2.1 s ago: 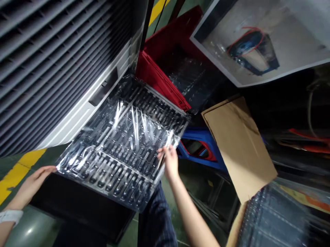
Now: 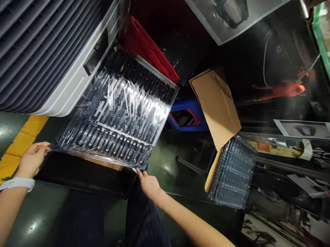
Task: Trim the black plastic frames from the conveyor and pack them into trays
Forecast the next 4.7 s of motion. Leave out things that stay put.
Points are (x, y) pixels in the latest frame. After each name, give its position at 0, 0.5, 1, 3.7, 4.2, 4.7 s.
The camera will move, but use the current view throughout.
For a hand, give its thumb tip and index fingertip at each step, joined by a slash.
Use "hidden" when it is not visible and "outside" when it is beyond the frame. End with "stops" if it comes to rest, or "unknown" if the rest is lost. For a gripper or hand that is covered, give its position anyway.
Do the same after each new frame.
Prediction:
clear plastic wrap film: (118, 118) hidden hidden (177, 93) (148, 110) (126, 122)
white utility knife: (136, 170) (169, 181) (176, 178) (225, 121) (214, 123) (203, 126)
right hand: (145, 179)/(137, 168) (177, 187)/(168, 177) (182, 186)/(177, 178) (225, 109)/(221, 111) unknown

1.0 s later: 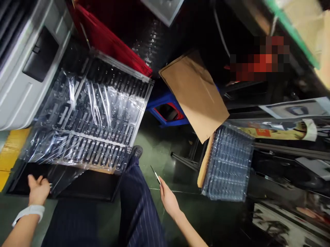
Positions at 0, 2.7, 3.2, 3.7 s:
clear plastic wrap film: hidden (129, 89) (108, 110) (93, 126)
white utility knife: (157, 177) (201, 111) (189, 115) (177, 120)
right hand: (161, 186)/(158, 177) (201, 98)/(197, 101) unknown

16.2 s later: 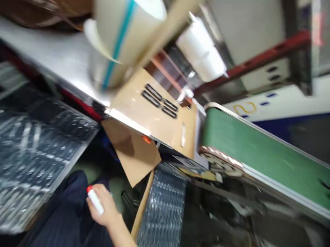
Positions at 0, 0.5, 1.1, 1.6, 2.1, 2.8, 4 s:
clear spray bottle with red nozzle: (96, 202) (165, 229) (184, 218) (194, 217) (184, 225) (165, 246) outside
right hand: (91, 198)/(90, 190) (171, 206)/(166, 208) (187, 201)/(182, 201) (200, 203)/(194, 203) (186, 213)/(181, 212) (167, 233)/(163, 230) (187, 239)/(183, 238)

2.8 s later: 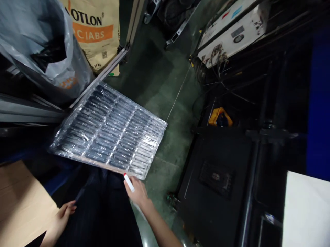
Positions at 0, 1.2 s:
clear spray bottle with red nozzle: (133, 193) (157, 155)
left hand: (73, 203)/(73, 202) (86, 198)/(84, 196)
right hand: (127, 181)/(126, 181) (148, 144)/(147, 145)

